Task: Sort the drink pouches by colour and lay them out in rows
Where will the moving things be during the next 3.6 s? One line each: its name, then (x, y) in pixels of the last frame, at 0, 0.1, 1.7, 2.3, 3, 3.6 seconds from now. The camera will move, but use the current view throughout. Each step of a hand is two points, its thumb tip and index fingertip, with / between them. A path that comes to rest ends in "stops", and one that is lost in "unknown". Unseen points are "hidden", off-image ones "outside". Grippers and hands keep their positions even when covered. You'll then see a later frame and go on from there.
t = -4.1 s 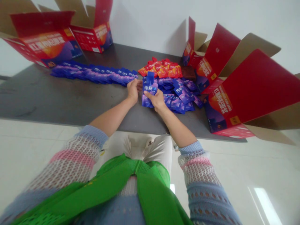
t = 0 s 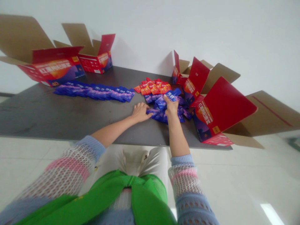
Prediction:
bunch of blue drink pouches: (171, 98) (167, 99) (145, 107) (145, 103) (142, 106) (142, 105)
left hand: (152, 114)/(149, 109) (154, 114)/(150, 110) (143, 119)/(146, 109) (143, 119)/(149, 108) (143, 117)/(147, 107) (144, 115)/(143, 99)
right hand: (164, 94)/(169, 95) (160, 95)/(164, 97) (137, 109)/(151, 95) (136, 108)/(152, 96) (132, 113)/(142, 101) (139, 106)/(144, 101)

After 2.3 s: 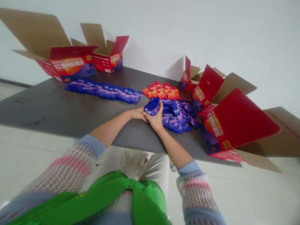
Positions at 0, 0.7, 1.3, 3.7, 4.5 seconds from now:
bunch of blue drink pouches: (152, 108) (149, 110) (149, 109) (68, 102) (77, 102)
left hand: (148, 123)/(155, 112) (148, 121)/(153, 111) (150, 119)/(149, 103) (82, 108)/(80, 97) (56, 91)/(32, 94)
right hand: (142, 112)/(160, 100) (138, 116)/(149, 105) (146, 110)/(151, 105) (146, 115)/(153, 110) (145, 115)/(153, 110)

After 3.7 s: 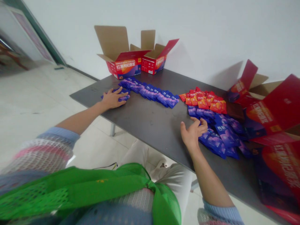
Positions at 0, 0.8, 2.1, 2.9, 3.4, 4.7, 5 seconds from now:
bunch of blue drink pouches: hidden hidden (220, 147) (220, 147) (202, 146) (230, 145) (227, 145)
left hand: (127, 102)/(127, 93) (114, 86)/(101, 86) (202, 124)/(198, 124) (189, 119)/(183, 122) (182, 115)/(183, 120) (213, 135)/(197, 123) (207, 139)/(197, 130)
right hand: (182, 123)/(191, 119) (181, 123)/(190, 119) (231, 144)/(244, 143) (199, 118)/(200, 117) (187, 118)/(191, 117) (215, 136)/(228, 128) (220, 137)/(229, 131)

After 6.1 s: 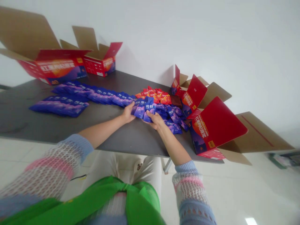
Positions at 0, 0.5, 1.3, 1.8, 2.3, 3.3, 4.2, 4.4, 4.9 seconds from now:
bunch of blue drink pouches: (144, 109) (148, 108) (152, 109) (149, 112) (147, 112) (177, 112) (148, 116) (146, 119) (171, 112)
left hand: (138, 102)/(142, 105) (144, 114)/(141, 108) (145, 112)/(145, 110) (148, 129)/(149, 115) (140, 127)/(147, 118) (153, 129)/(149, 126) (140, 114)/(140, 117) (142, 115)/(143, 118) (143, 113)/(144, 113)
right hand: (144, 110)/(148, 112) (157, 108)/(155, 111) (153, 111)/(152, 115) (152, 115)/(156, 114) (137, 119)/(152, 111) (162, 106)/(164, 108) (151, 112)/(153, 114) (144, 114)/(147, 116) (162, 106)/(162, 108)

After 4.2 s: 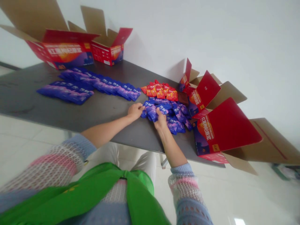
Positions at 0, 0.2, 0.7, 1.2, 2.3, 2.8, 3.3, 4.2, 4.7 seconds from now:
bunch of blue drink pouches: (152, 111) (151, 114) (169, 107) (176, 106) (152, 109) (151, 113) (150, 111) (97, 103) (98, 101)
left hand: (144, 108)/(143, 111) (145, 109)/(146, 112) (146, 107)/(147, 107) (170, 123)/(166, 120) (147, 125)/(151, 108) (145, 128)/(151, 114) (146, 126)/(149, 106) (104, 105)/(103, 102) (102, 104)/(99, 90)
right hand: (155, 107)/(157, 109) (147, 109)/(150, 110) (167, 101)/(167, 104) (174, 103)/(175, 104) (143, 114)/(158, 105) (141, 115)/(159, 106) (141, 114)/(152, 107) (98, 94)/(100, 96) unknown

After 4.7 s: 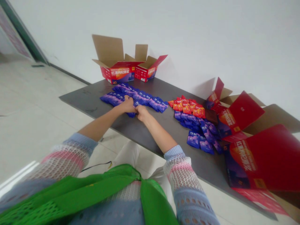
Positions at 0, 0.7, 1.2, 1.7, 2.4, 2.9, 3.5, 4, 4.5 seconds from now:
bunch of blue drink pouches: (134, 109) (139, 113) (139, 113) (136, 111) (134, 112) (131, 112) (136, 113) (135, 112) (130, 108)
left hand: (137, 112)/(136, 101) (140, 111)/(143, 104) (133, 106)/(133, 104) (136, 106)/(137, 102) (127, 97)/(130, 98) unknown

